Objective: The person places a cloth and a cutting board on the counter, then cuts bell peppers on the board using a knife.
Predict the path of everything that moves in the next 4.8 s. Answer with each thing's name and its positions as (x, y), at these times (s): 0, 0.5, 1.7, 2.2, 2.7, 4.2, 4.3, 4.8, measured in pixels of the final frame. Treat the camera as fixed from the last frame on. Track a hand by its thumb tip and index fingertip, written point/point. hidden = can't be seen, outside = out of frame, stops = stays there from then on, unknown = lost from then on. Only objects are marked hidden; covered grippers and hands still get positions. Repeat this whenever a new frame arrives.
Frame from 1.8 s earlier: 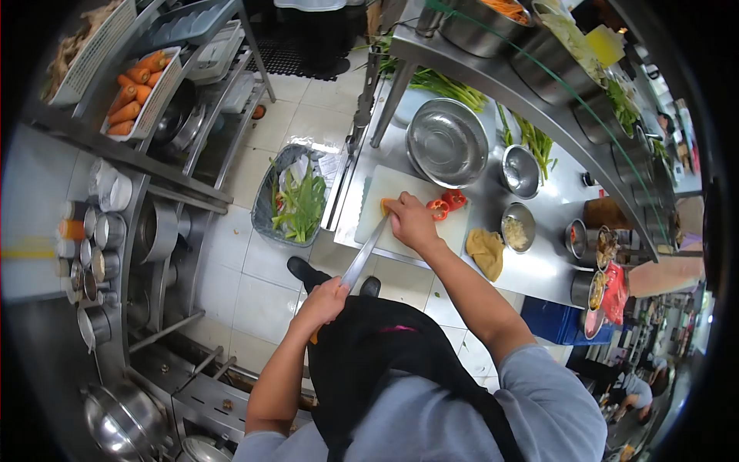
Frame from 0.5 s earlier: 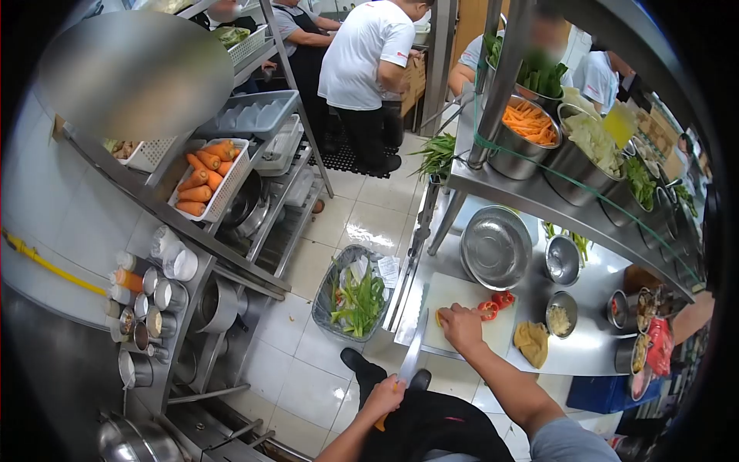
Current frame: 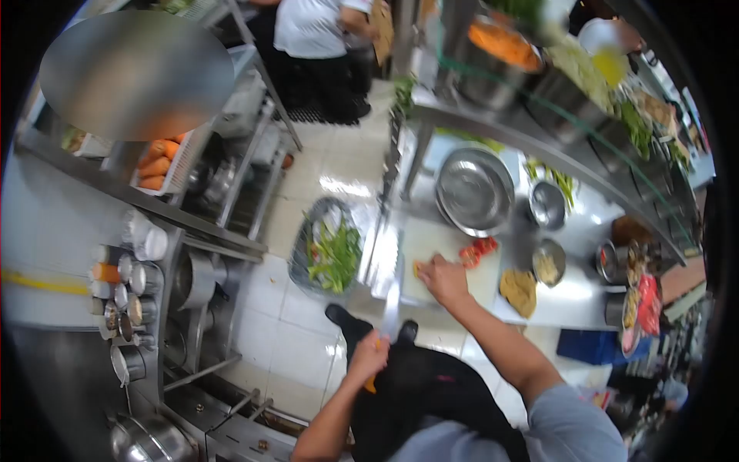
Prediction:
knife with orange handle: (388, 323) (392, 317) (402, 308) stops
left hand: (387, 337)/(385, 344) (390, 329)/(389, 338) (402, 318)/(400, 326) (402, 318)/(399, 327) (403, 316)/(402, 326) stops

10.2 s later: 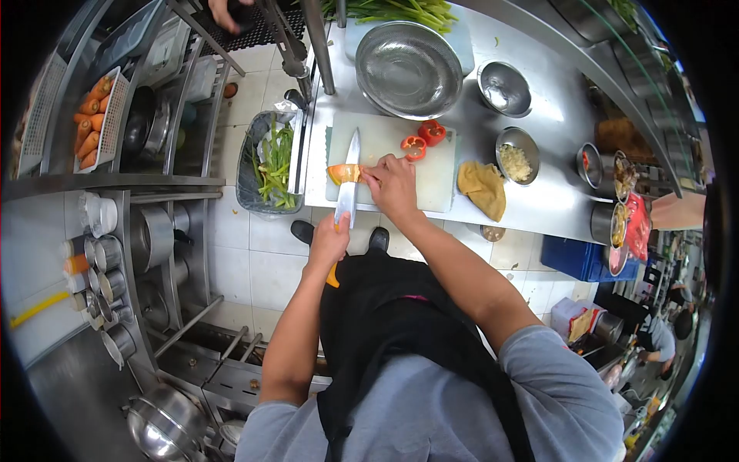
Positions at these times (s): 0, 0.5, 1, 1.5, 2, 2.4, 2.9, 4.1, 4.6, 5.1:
knife with orange handle: (344, 206) (347, 204) (348, 204) (352, 205) (353, 208) (356, 206) (359, 204) stops
orange bell pepper strip: (345, 173) (346, 173) (350, 175) (354, 180) (351, 181) (351, 181) (356, 182) stops
left hand: (348, 211)/(344, 228) (349, 213)/(345, 229) (349, 210)/(345, 225) (353, 212)/(350, 227) (354, 216)/(351, 230) (356, 214)/(351, 227) (360, 211)/(357, 228) (362, 214)/(358, 229) stops
right hand: (366, 176)/(366, 171) (367, 178)/(366, 172) (372, 182)/(372, 173) (376, 183)/(376, 179) (372, 179)/(374, 173) (371, 178)/(374, 173) (382, 184)/(382, 178) stops

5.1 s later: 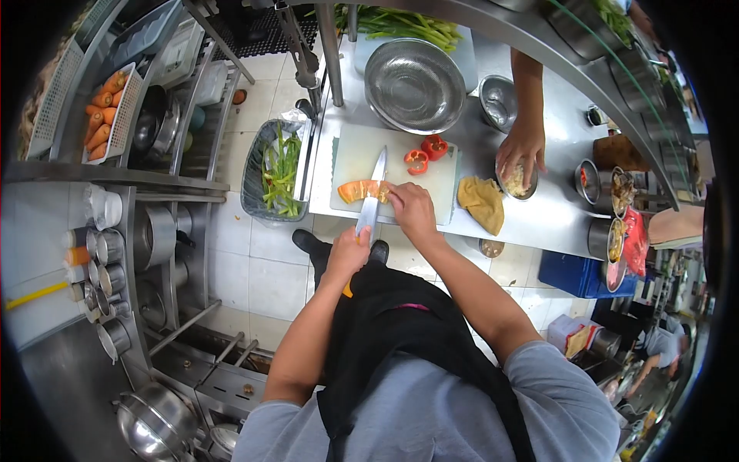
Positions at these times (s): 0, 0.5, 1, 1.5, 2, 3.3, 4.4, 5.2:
knife with orange handle: (367, 216) (367, 216) (369, 215) (369, 218) (376, 217) (321, 212) (258, 249) (328, 231)
orange bell pepper strip: (364, 189) (364, 189) (364, 189) (365, 190) (363, 189) (360, 189) (389, 192) (461, 181)
red bell pepper piece: (416, 162) (416, 162) (416, 162) (416, 162) (416, 162) (416, 162) (416, 162) (417, 146)
pale pepper pith trimming: hidden hidden hidden hidden hidden (359, 168) (273, 149) (273, 149)
left hand: (366, 226)/(363, 239) (368, 226)/(364, 242) (370, 225)/(365, 240) (370, 227)/(366, 243) (375, 229)/(369, 242) (320, 219)/(317, 231) (253, 265)/(253, 281) (320, 250)/(315, 256)
right hand: (389, 197)/(388, 186) (390, 197)/(390, 189) (390, 197)/(390, 188) (391, 196)/(391, 188) (392, 196)/(393, 187) (366, 155)/(370, 154) (389, 214)/(381, 193) (414, 167)/(409, 158)

